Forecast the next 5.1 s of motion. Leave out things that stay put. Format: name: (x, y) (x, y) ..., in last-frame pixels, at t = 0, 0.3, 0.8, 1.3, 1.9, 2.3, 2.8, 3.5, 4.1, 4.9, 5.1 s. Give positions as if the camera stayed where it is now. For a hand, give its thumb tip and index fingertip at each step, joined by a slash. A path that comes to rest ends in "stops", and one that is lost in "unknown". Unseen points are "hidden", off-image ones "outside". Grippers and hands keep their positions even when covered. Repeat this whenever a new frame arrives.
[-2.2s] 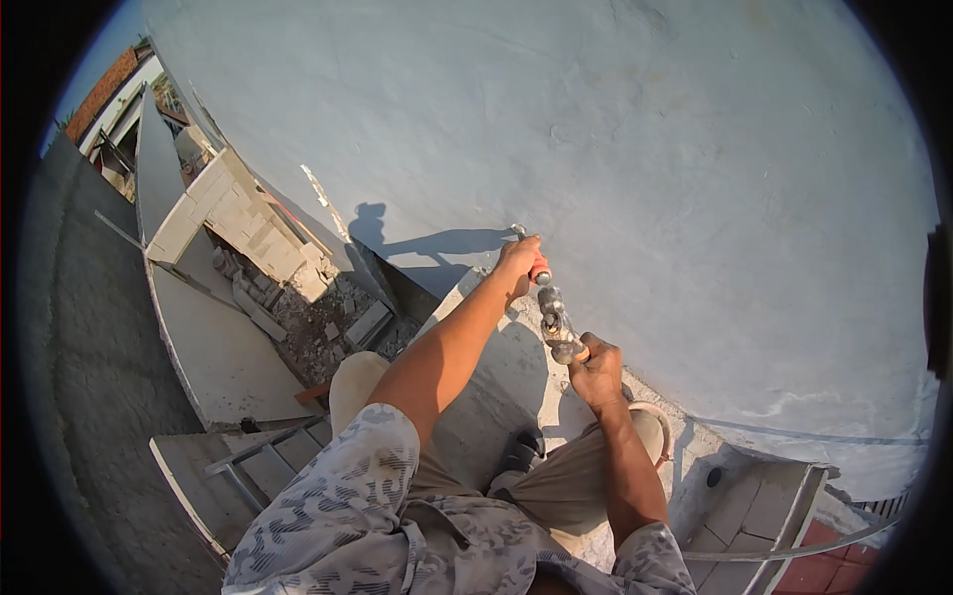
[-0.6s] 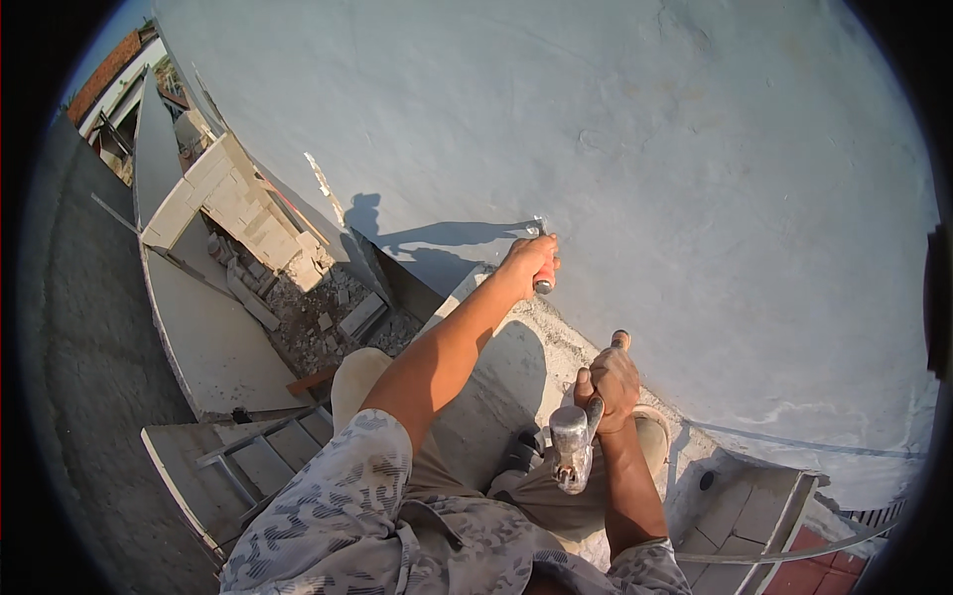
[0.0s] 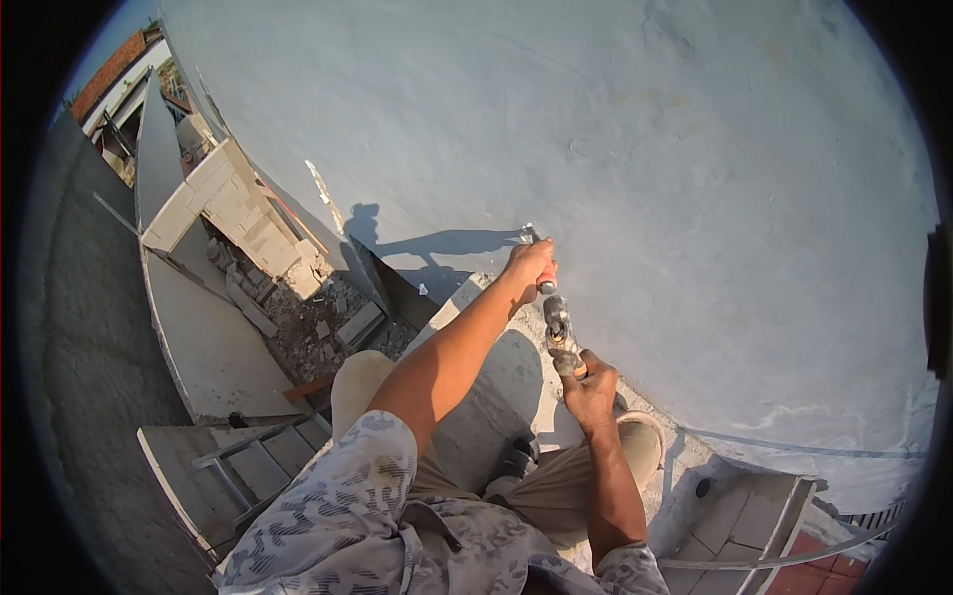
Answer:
red-handled chisel: (543, 265) (548, 267) (554, 267) (539, 271) (532, 272) (539, 269) (540, 267) (510, 296) (364, 404) (338, 399) (339, 428)
ball-peen hammer: (564, 345) (568, 335) (589, 337) (588, 391) (579, 436) (593, 419) (560, 342) (559, 343) (527, 350) (507, 354) (502, 352)
left hand: (554, 237)/(554, 249) (556, 238)/(556, 252) (554, 235)/(556, 252) (548, 242)/(548, 254) (542, 241)/(542, 254) (545, 240)/(544, 253) (545, 243)/(545, 254) (522, 275)/(516, 285) (378, 401)/(378, 397) (355, 396)/(348, 391) (351, 441)/(344, 440)
right hand: (569, 362)/(578, 368) (565, 355)/(576, 363) (564, 348)/(568, 364) (574, 364)/(589, 376) (570, 365)/(582, 386) (576, 353)/(582, 369) (562, 347)/(569, 351) (542, 359)/(552, 376) (524, 363)/(527, 334) (516, 360)/(524, 356) (511, 355)/(517, 353)

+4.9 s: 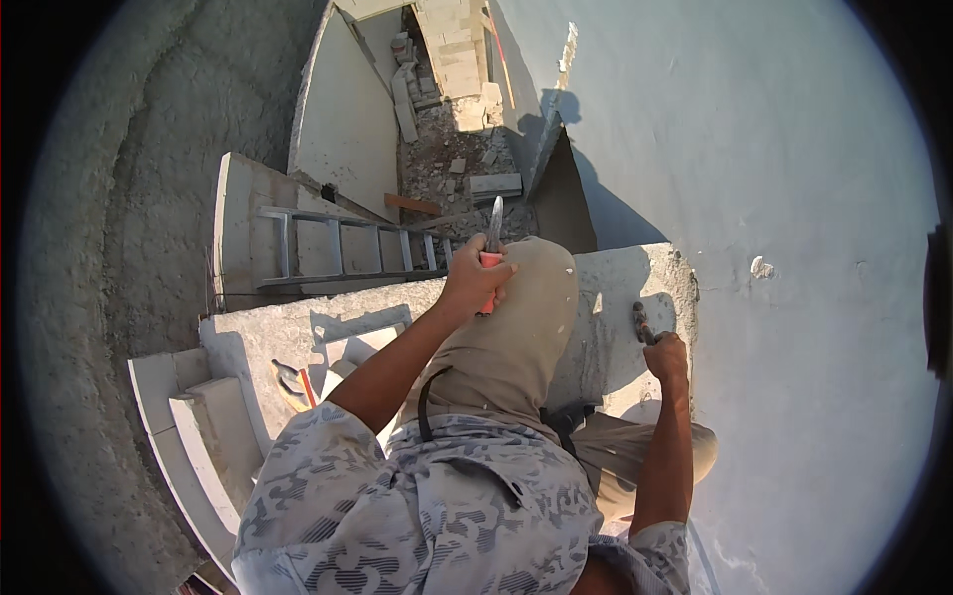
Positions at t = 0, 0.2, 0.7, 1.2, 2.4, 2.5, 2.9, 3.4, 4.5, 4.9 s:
red-handled chisel: (490, 259) (449, 277) (440, 292) (471, 277) (470, 288) (470, 287) (472, 286) (470, 275) (723, 294) (738, 286)
ball-peen hammer: (646, 332) (644, 327) (647, 328) (650, 325) (644, 344) (644, 344) (654, 332) (639, 335) (689, 411) (725, 359)
left hand: (513, 270)/(505, 258) (452, 296)/(445, 289) (452, 309)/(437, 291) (489, 305)/(460, 270) (486, 314)/(458, 279) (485, 313)/(457, 278) (486, 312)/(458, 278) (488, 299)/(458, 265) (742, 280)/(734, 291) (752, 270)/(747, 283)
right hand: (650, 343)/(656, 344) (652, 336)/(655, 338) (656, 341)/(660, 340) (663, 343)/(664, 336) (648, 376)/(655, 361) (649, 375)/(656, 360) (667, 359)/(673, 348) (640, 369)/(647, 359) (693, 415)/(699, 426) (720, 378)/(720, 386)

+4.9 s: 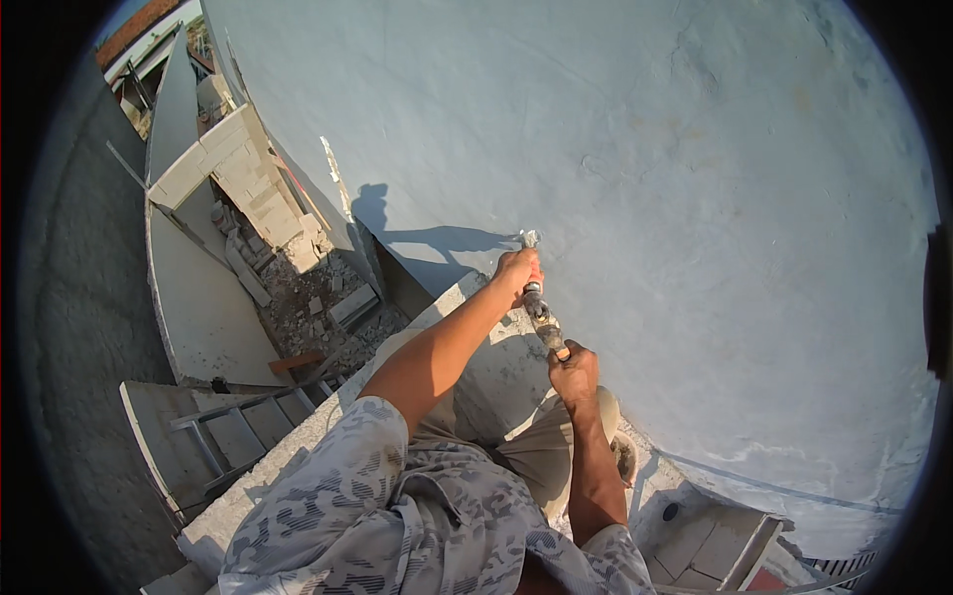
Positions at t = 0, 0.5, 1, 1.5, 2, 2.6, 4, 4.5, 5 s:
red-handled chisel: (532, 268) (499, 273) (514, 282) (510, 278) (517, 275) (524, 271) (514, 273) (510, 269) (517, 264)
ball-peen hammer: (549, 333) (550, 346) (542, 390) (505, 366) (539, 431) (542, 338) (520, 406) (505, 332) (518, 419)
left hand: (534, 246)/(538, 259) (494, 247)/(497, 259) (520, 257)/(526, 269) (518, 253)/(524, 267) (522, 251)/(529, 264) (523, 250)/(527, 262) (517, 247)/(526, 262) (511, 238)/(525, 255) (517, 236)/(526, 252)
right hand: (556, 351)/(564, 356) (548, 357)/(559, 366) (548, 382)/(562, 388) (525, 373)/(537, 368) (541, 368)/(550, 370) (548, 351)/(558, 350) (525, 374)/(545, 382) (517, 355)/(528, 353) (526, 372)/(538, 370)

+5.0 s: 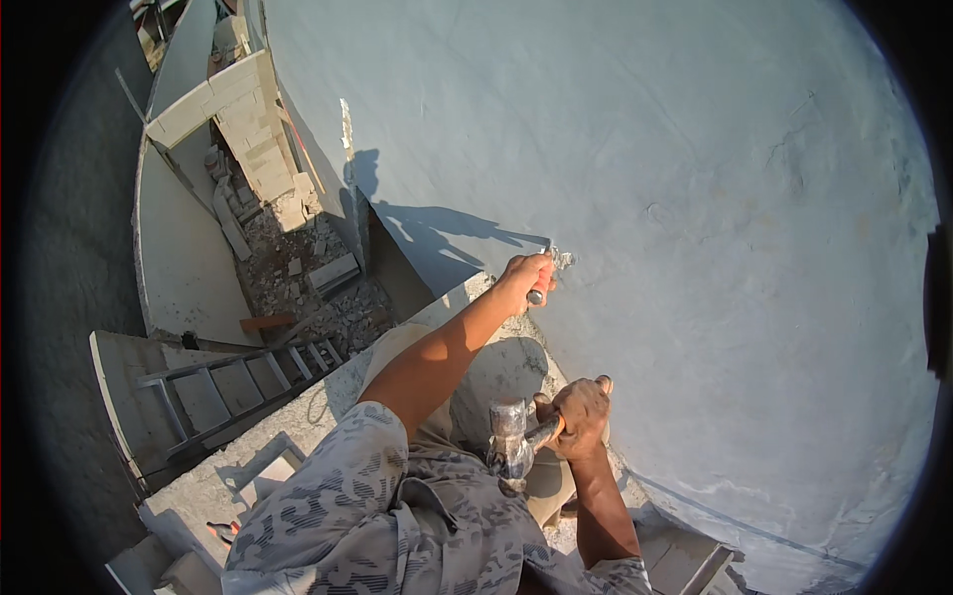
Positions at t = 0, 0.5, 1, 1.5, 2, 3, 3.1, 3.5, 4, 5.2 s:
red-handled chisel: (542, 277) (566, 271) (551, 269) (554, 303) (553, 288) (573, 283) (576, 283) (534, 307) (551, 300) (555, 310)
ball-peen hammer: (533, 437) (571, 373) (620, 436) (572, 387) (558, 355) (604, 460) (590, 370) (580, 383) (572, 399) (558, 415)
left hand: (548, 250)/(552, 266) (569, 251)/(572, 267) (551, 246)/(555, 257) (563, 281)/(567, 294) (566, 261)/(573, 278) (575, 254)/(579, 272) (572, 252)/(576, 269) (533, 287)/(534, 298) (558, 275)/(562, 291) (561, 286)/(568, 304)
right hand: (546, 392)/(560, 393) (571, 385)/(581, 395) (589, 381)/(599, 386) (567, 398)/(578, 400) (567, 379)/(577, 382) (600, 386)/(604, 397) (593, 374)/(598, 386) (562, 399)/(568, 413) (565, 417)/(575, 415) (568, 418)/(575, 416)

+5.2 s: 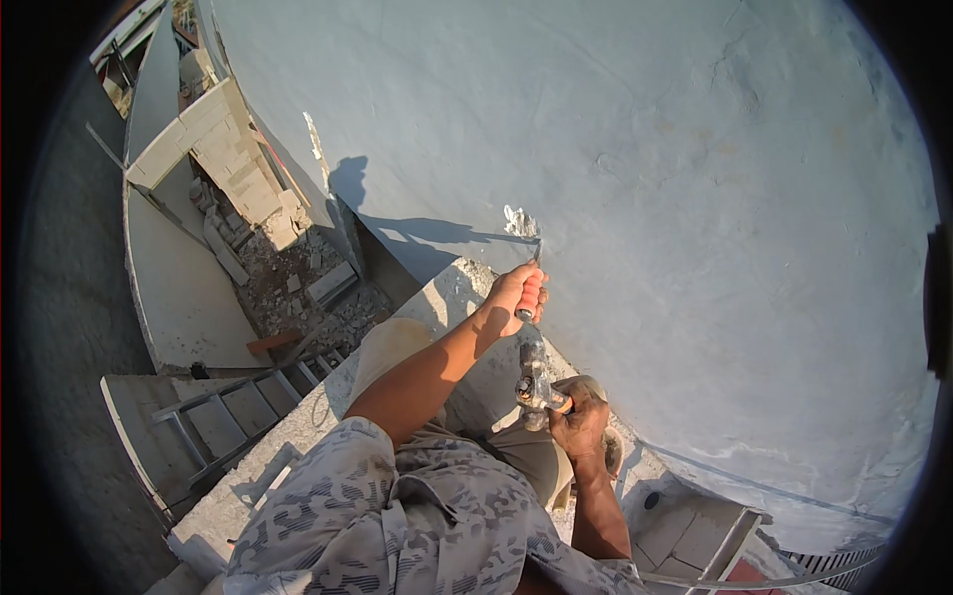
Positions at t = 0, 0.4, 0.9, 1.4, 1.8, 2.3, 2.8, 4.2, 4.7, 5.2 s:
red-handled chisel: (532, 286) (532, 279) (532, 282) (537, 283) (539, 275) (526, 287) (536, 288) (548, 272) (544, 287) (543, 279)
ball-peen hammer: (545, 394) (542, 386) (537, 367) (535, 442) (544, 378) (537, 410) (549, 453) (567, 348) (553, 454) (545, 406)
right hand: (556, 396)/(563, 394) (550, 378)/(566, 383) (553, 379)/(565, 375) (551, 408)/(567, 417) (558, 389)/(567, 387) (550, 402)/(561, 404) (562, 399)/(572, 399) (565, 368)/(573, 372) (565, 393)/(577, 399) (560, 395)/(576, 405)

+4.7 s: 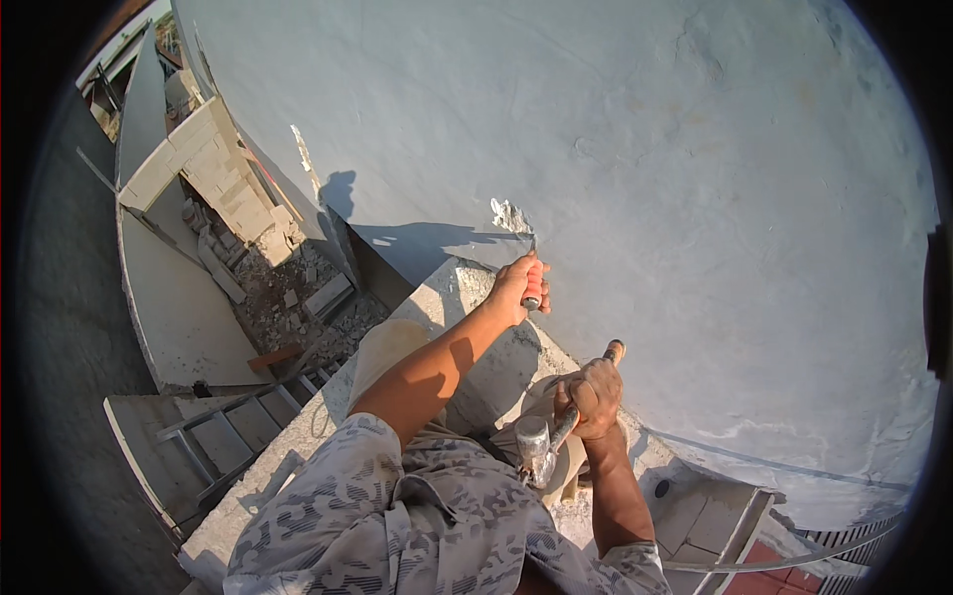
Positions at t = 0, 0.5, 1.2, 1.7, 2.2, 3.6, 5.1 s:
red-handled chisel: (533, 277) (531, 269) (496, 289) (522, 271) (526, 265) (538, 260) (519, 274)
ball-peen hammer: (554, 439) (542, 391) (546, 372) (541, 411) (574, 412) (599, 369) (541, 323)
left hand: (532, 249)/(546, 269) (531, 242)/(546, 259) (492, 264)/(507, 278) (516, 253)/(534, 261) (522, 246)/(533, 256) (529, 240)/(540, 249) (520, 251)/(530, 265)
right hand: (561, 377)/(573, 381) (556, 380)/(573, 388) (551, 387)/(559, 381) (553, 385)/(564, 385) (563, 354)/(574, 357) (573, 356)/(578, 371) (551, 344)/(563, 349)

